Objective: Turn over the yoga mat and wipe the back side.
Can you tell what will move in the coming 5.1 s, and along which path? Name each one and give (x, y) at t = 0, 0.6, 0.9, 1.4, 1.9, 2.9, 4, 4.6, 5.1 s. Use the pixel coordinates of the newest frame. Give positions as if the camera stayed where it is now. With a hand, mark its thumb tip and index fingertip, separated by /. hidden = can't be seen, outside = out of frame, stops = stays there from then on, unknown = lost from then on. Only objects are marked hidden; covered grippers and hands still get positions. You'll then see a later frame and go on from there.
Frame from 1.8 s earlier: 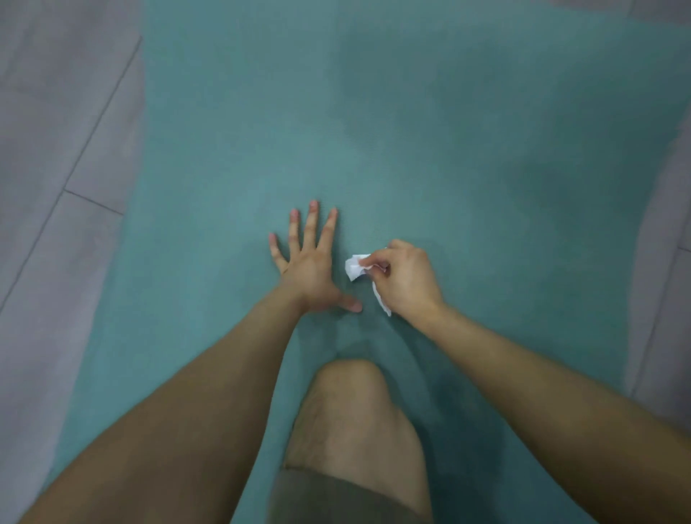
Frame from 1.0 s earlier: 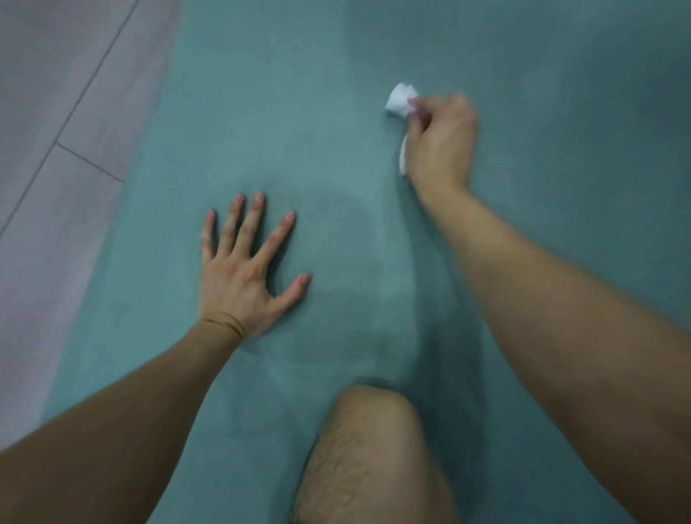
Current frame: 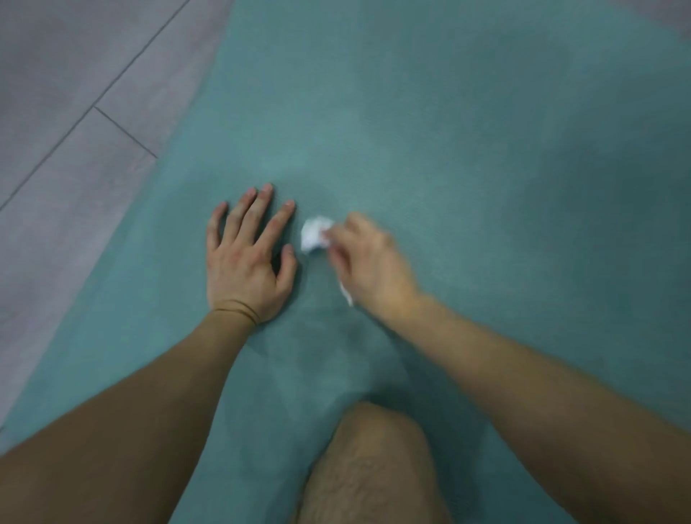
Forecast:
white wet wipe: (318, 234) (346, 194) (301, 199) (259, 195) (205, 203) (227, 44) (605, 210) (686, 289) outside
left hand: (286, 243)/(284, 198) (255, 248)/(255, 206) (236, 244)/(227, 199) (227, 240)/(216, 194) (216, 236)/(182, 194) (210, 230)/(173, 192) (370, 247)/(350, 220) (627, 338)/(669, 205) (619, 295)/(664, 207)
right hand: (328, 248)/(322, 240) (361, 194)/(362, 195) (315, 214)/(310, 204) (272, 207)/(265, 198) (217, 202)/(217, 202) (236, 39)/(238, 38) (634, 211)/(600, 201) outside/(678, 285) outside

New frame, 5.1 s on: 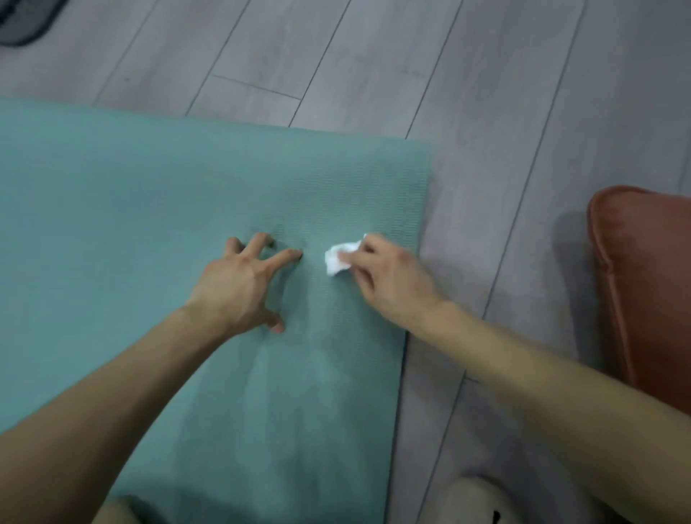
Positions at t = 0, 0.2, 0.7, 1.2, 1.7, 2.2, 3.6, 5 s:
white wet wipe: (341, 258) (353, 217) (338, 254) (331, 343) (329, 365) (328, 291) (281, 136) (249, 225)
left hand: (290, 335)/(303, 244) (286, 333)/(299, 240) (289, 332)/(299, 241) (291, 332)/(301, 239) (291, 330)/(301, 240) (292, 332)/(301, 242) (243, 332)/(224, 221) (240, 331)/(222, 224)
right hand: (353, 265)/(336, 258) (362, 222)/(347, 220) (351, 256)/(334, 258) (343, 344)/(331, 342) (345, 368)/(334, 366) (341, 308)/(334, 300) (292, 135)/(292, 130) (259, 232)/(254, 226)

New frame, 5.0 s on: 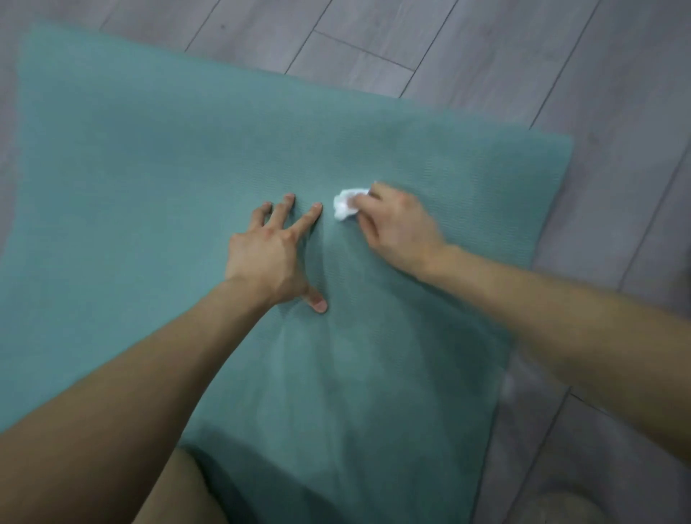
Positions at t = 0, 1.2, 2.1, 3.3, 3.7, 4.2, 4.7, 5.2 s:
white wet wipe: (350, 203) (345, 384) (348, 392) (347, 73) (302, 169) (283, 197) (279, 236) (275, 179)
left hand: (335, 313)/(324, 198) (328, 392)/(333, 369) (322, 376)/(331, 351) (237, 278)/(266, 173) (237, 274)/(267, 172) (238, 276)/(265, 172) (244, 271)/(262, 177) (221, 230)/(215, 198)
right hand: (362, 211)/(353, 204) (352, 406)/(376, 387) (355, 389)/(379, 366) (347, 88)/(350, 88) (307, 181)/(298, 171) (287, 216)/(277, 200) (285, 258)/(273, 242) (279, 194)/(274, 181)

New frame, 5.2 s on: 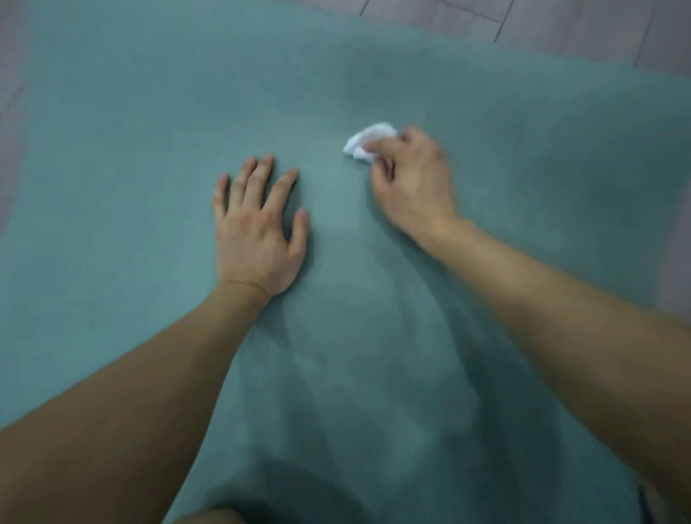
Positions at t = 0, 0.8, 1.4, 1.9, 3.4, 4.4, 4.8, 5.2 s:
white wet wipe: (369, 142) (331, 204) (339, 119) (340, 138) (284, 58) outside (221, 50) (178, 116)
left hand: (302, 206)/(289, 169) (290, 208)/(284, 172) (288, 209)/(285, 171) (288, 208)/(285, 171) (229, 209)/(205, 179) (176, 196)/(158, 160) (158, 192)/(129, 160) (152, 190)/(129, 161)
right hand: (377, 159)/(362, 146) (334, 212)/(315, 202) (346, 125)/(330, 122) (348, 145)/(326, 140) (288, 61)/(287, 65) (280, 5)/(282, 4) (212, 67)/(223, 57) (189, 123)/(173, 119)

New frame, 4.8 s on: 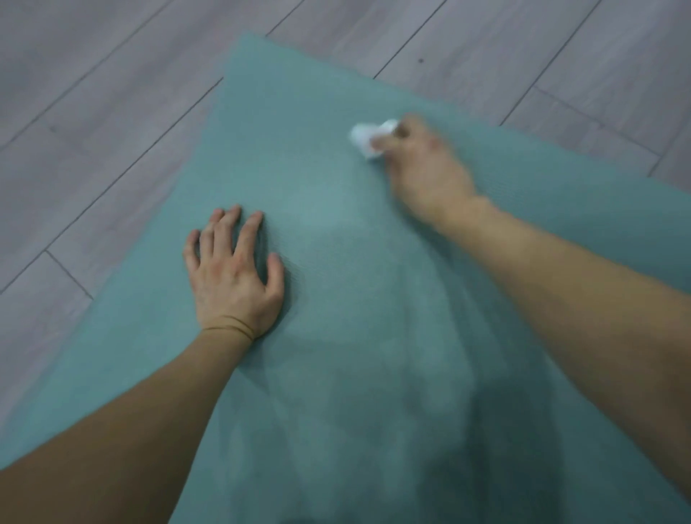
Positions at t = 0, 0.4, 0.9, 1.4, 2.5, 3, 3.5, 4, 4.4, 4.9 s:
white wet wipe: (371, 137) (314, 191) (296, 193) (293, 235) (378, 76) (369, 82) (368, 67) (314, 75) (215, 155) (243, 96)
left hand: (272, 252)/(253, 215) (267, 250)/(252, 216) (263, 248)/(252, 216) (259, 247)/(252, 216) (222, 245)/(201, 213) (222, 245)/(201, 213) (219, 244)/(201, 213) (218, 244)/(200, 213) (208, 246)/(186, 218) (211, 249)/(187, 219)
right hand: (361, 155)/(367, 140) (324, 201)/(307, 191) (300, 201)/(294, 191) (310, 254)/(297, 247) (393, 67)/(400, 71) (374, 85)/(380, 78) (380, 60)/(386, 61) (312, 69)/(326, 63) (215, 154)/(213, 158) (248, 96)/(241, 88)

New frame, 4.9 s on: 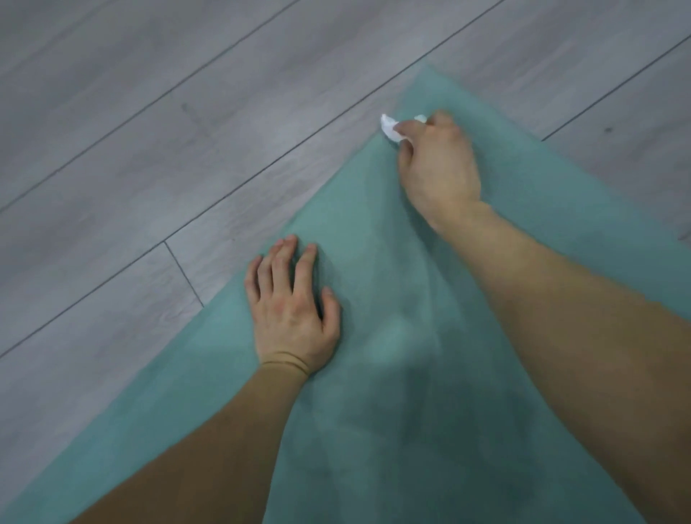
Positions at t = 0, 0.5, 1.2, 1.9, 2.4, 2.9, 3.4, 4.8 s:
white wet wipe: (396, 129) (442, 63) (405, 198) outside outside outside outside outside
left hand: (323, 286)/(305, 247) (323, 286)/(304, 247) (323, 289)/(305, 250) outside/(452, 430) outside/(477, 477) outside/(484, 485) outside/(487, 486) outside
right hand: (404, 134)/(394, 117) (458, 71)/(455, 55) (415, 225)/(403, 202) outside outside outside outside outside

